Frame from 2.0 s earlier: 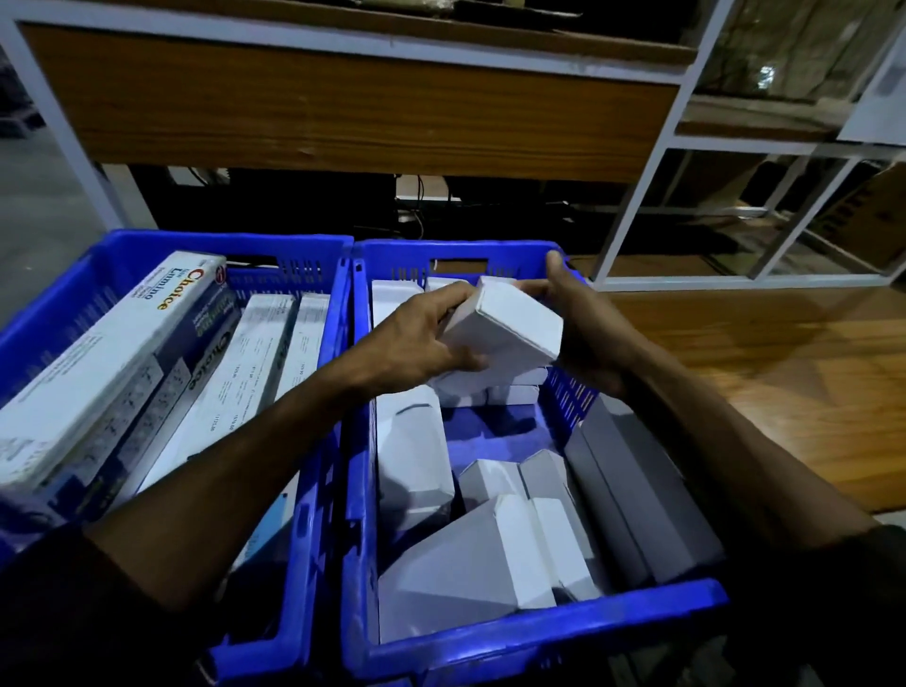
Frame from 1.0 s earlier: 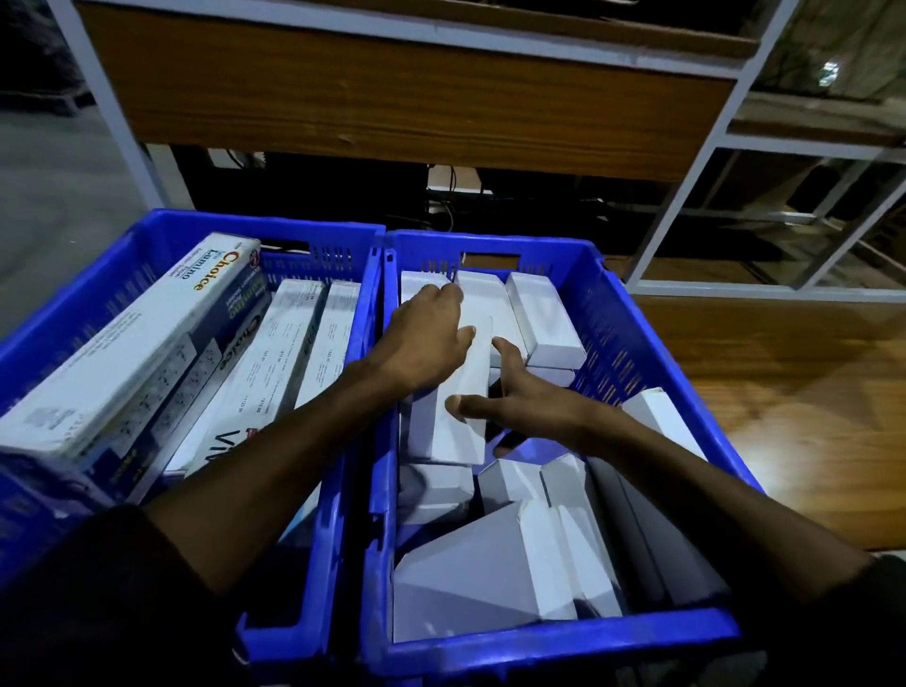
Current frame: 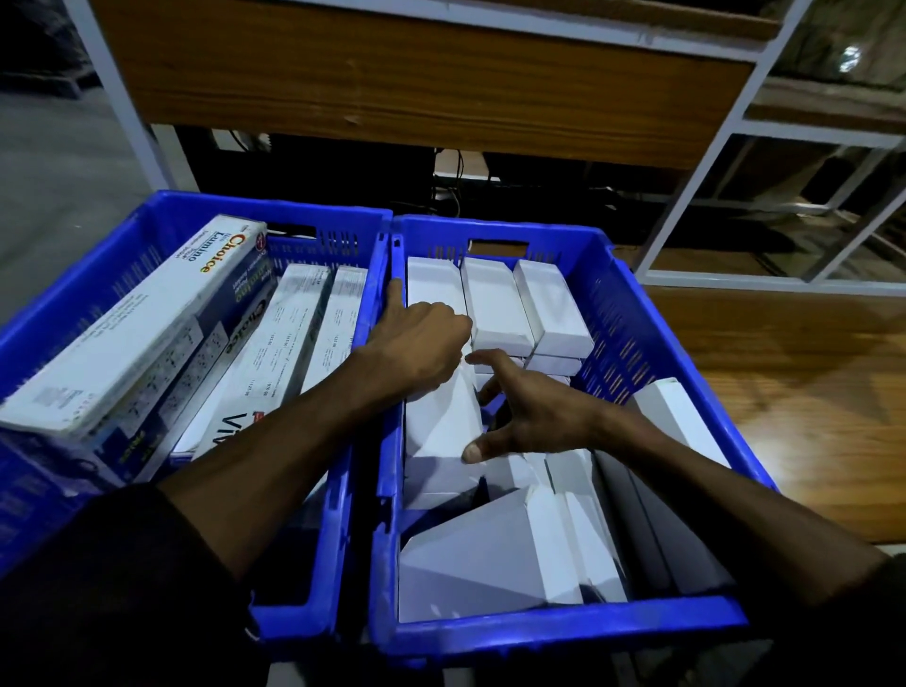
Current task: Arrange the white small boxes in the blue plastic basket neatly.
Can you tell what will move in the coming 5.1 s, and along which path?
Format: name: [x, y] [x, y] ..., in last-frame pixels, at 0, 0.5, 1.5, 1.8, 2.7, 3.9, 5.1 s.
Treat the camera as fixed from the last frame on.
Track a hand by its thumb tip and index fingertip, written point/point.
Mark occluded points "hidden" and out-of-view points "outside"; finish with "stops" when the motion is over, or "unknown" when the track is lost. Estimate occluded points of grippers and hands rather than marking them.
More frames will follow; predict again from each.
small white box: [515, 475] [515, 475] [533, 397] [550, 403] [542, 405] [511, 451] [503, 456]
left hand: [449, 344]/[448, 340] [459, 350]/[450, 355] [549, 394]/[541, 365] [508, 375]/[516, 364] [535, 382]/[534, 394] [518, 389]/[512, 386] [518, 388]/[510, 374]
right hand: [464, 453]/[462, 355] [502, 409]/[509, 406] [550, 342]/[563, 329] [555, 380]/[567, 362] [564, 381]/[566, 391] [530, 429]/[525, 406] [525, 474]/[508, 420]

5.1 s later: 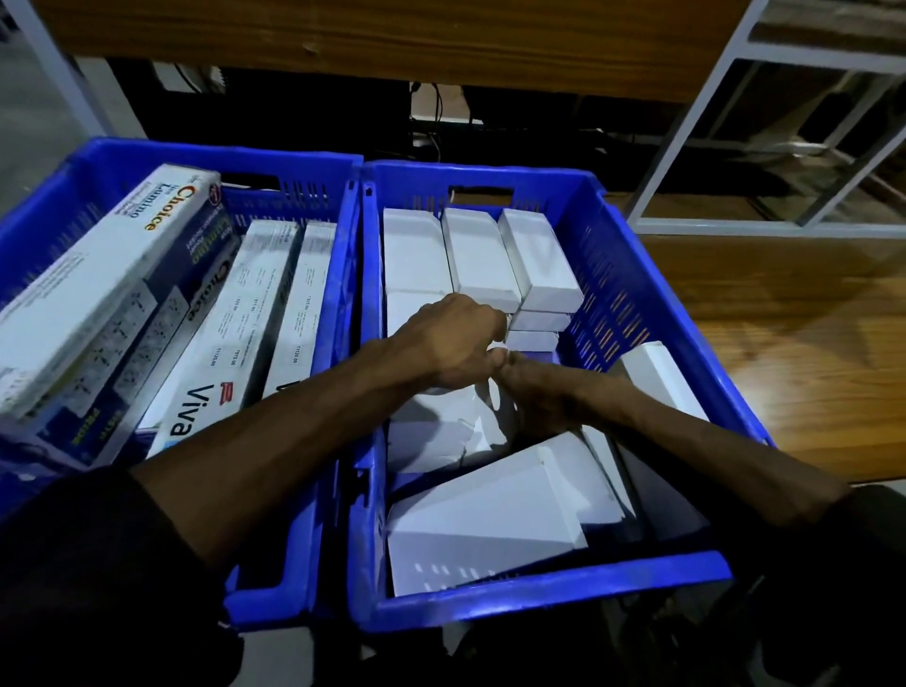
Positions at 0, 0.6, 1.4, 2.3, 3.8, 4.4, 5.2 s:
small white box: [490, 418] [496, 456] stops
small white box: [583, 482] [597, 482] [552, 403] [502, 395] [500, 439] stops
small white box: [484, 524] [484, 524] [484, 524] [484, 524] [480, 533] [530, 397] [501, 376]
left hand: [505, 347]/[495, 332] [515, 352]/[513, 355] [551, 373]/[543, 317] [482, 323]/[465, 306] [482, 321]/[470, 329] [455, 256]/[458, 277] [488, 322]/[475, 301]
right hand: [514, 433]/[496, 380] [518, 424]/[550, 433] [512, 318]/[520, 291] [482, 383]/[514, 350] [503, 536]/[477, 498] [543, 353]/[522, 352] [514, 443]/[512, 336]

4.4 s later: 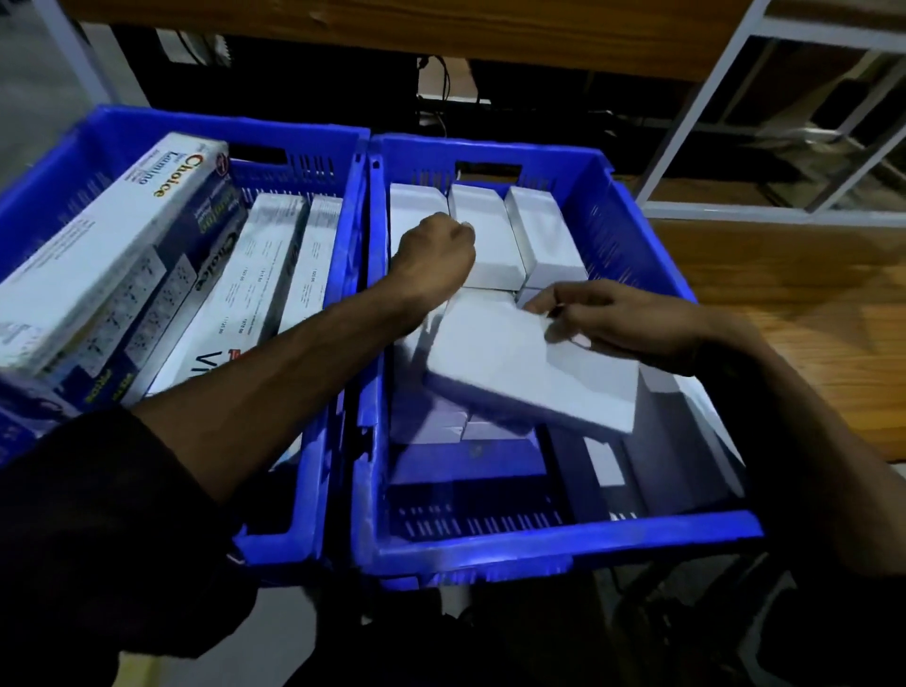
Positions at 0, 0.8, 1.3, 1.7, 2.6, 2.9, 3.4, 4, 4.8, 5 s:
small white box: [531, 365] [504, 347] [528, 349] [555, 380] stops
small white box: [687, 436] [687, 436] [687, 436] [710, 424] [687, 351] [601, 290] [569, 287] [580, 268] [553, 265] [552, 265]
small white box: [595, 470] [595, 470] [595, 470] [595, 470] [595, 470] [595, 470] [597, 453] [598, 337] [540, 363] [541, 364]
small white box: [685, 440] [685, 440] [685, 440] [685, 440] [685, 440] [685, 440] [685, 440] [685, 440] [629, 439] [602, 422]
left hand: [459, 229]/[462, 251] [491, 296]/[478, 276] [538, 304]/[535, 278] [607, 377]/[595, 359] [617, 281]/[613, 254] [572, 227]/[565, 243] [559, 213]/[544, 248] [558, 202]/[569, 245] [551, 207]/[548, 239] [550, 207]/[548, 240]
right hand: [545, 325]/[524, 324] [515, 412]/[514, 312] [584, 274]/[572, 283] [626, 303]/[610, 305] [627, 263]/[592, 257] [605, 258]/[589, 247] [552, 411]/[549, 373] [616, 232]/[597, 238] [568, 389]/[572, 369] [559, 342]/[573, 329]

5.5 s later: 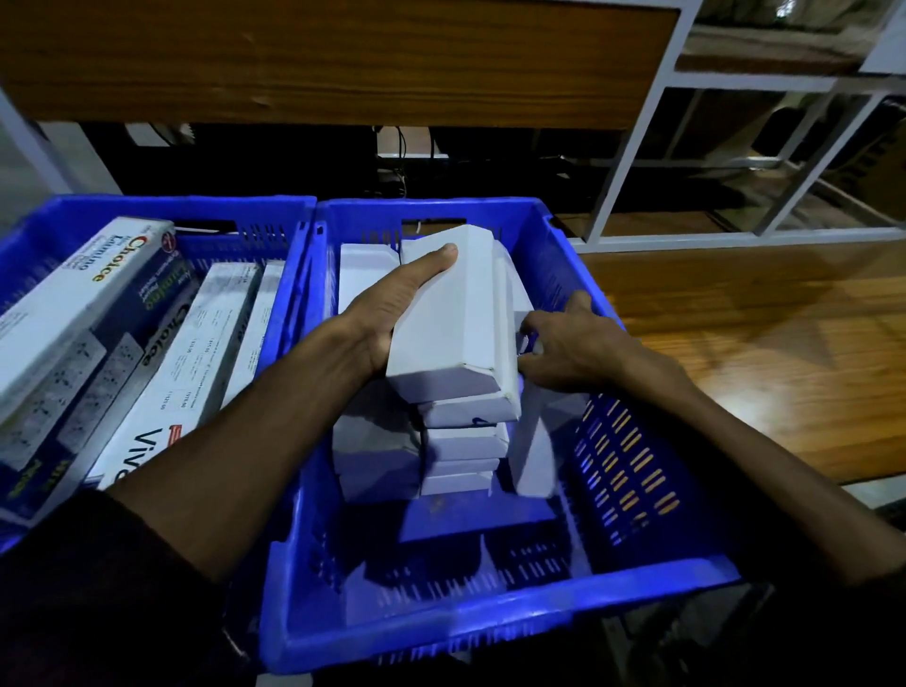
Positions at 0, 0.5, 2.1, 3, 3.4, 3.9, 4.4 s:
small white box: [447, 314] [449, 314] [453, 316] [445, 284] [438, 281] [443, 275] [456, 308]
small white box: [476, 401] [478, 399] [474, 409] [526, 311] [529, 251] [520, 322] [533, 359]
small white box: [541, 432] [538, 377] [516, 432] [515, 472] stops
left hand: [459, 251]/[468, 280] [455, 251]/[461, 276] [460, 256]/[465, 282] [408, 229]/[450, 248] [407, 230]/[450, 249] [411, 212]/[464, 239] [436, 244]/[467, 270]
right hand: [520, 355]/[530, 333] [525, 404]/[555, 350] [523, 432]/[500, 405] [503, 288]/[494, 307] [495, 341]/[520, 234] [525, 277]/[510, 270] [511, 323]/[517, 315]

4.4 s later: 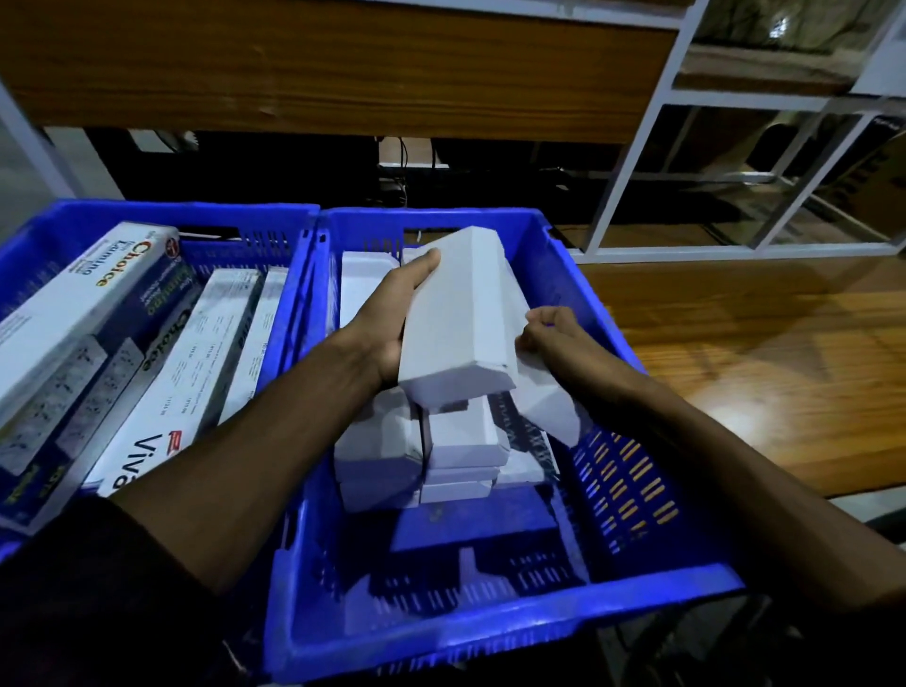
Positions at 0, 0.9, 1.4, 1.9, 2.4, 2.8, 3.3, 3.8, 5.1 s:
small white box: [459, 317] [457, 334] [465, 344] [495, 342] [518, 389] [519, 393] [521, 398] [519, 398] [517, 390]
small white box: [541, 371] [527, 433] [523, 462] stops
left hand: [440, 255]/[470, 281] [443, 273]/[461, 293] [459, 281]/[473, 303] [477, 273]/[484, 310] [480, 318]/[477, 332] [486, 334]/[474, 344] [506, 424]/[501, 360] [453, 471]/[502, 359] [484, 446]/[474, 358]
right hand: [513, 333]/[518, 325] [513, 455]/[511, 411] [539, 385]/[512, 363] [484, 382]/[519, 303] [490, 403]/[538, 360] [510, 441]/[526, 367] [524, 463]/[514, 350] [521, 470]/[513, 349] [507, 355]/[511, 347]

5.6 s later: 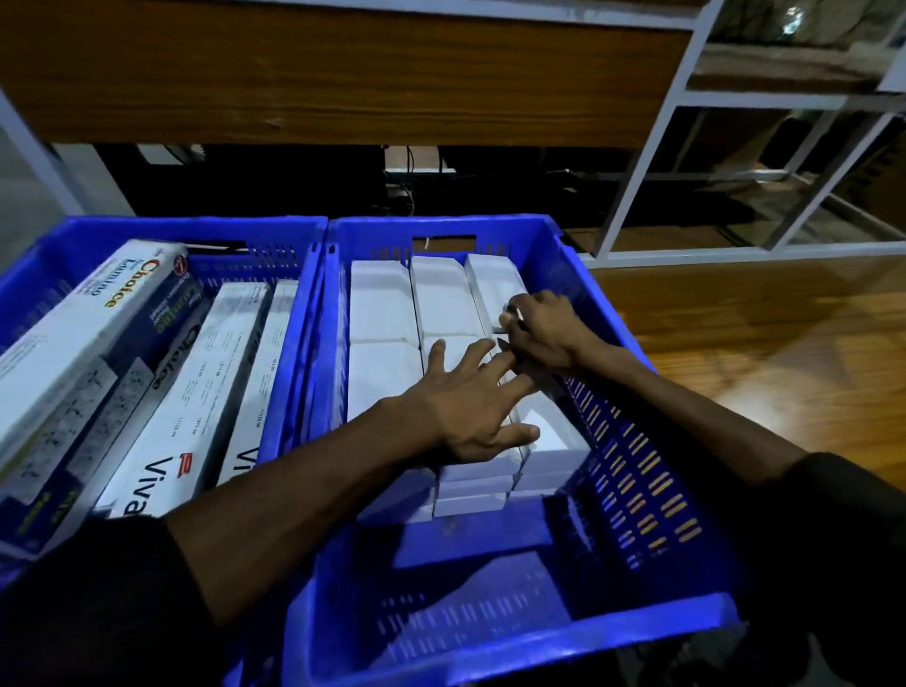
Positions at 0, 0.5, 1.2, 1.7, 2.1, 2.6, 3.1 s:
Viva power strip box: [194, 411] [194, 411] [194, 411] [194, 411] [194, 411] [192, 446] [201, 451]
left hand: [535, 427]/[533, 380] [543, 454]/[555, 388] [538, 453]/[563, 397] [506, 411]/[502, 362] [369, 366]/[369, 294] [184, 400]/[192, 356] [165, 396]/[179, 386]
right hand: [505, 311]/[517, 319] [494, 318]/[511, 330] [498, 299]/[507, 331] [479, 304]/[498, 321] [386, 299]/[364, 285] [178, 384]/[215, 348] [141, 432]/[211, 348]

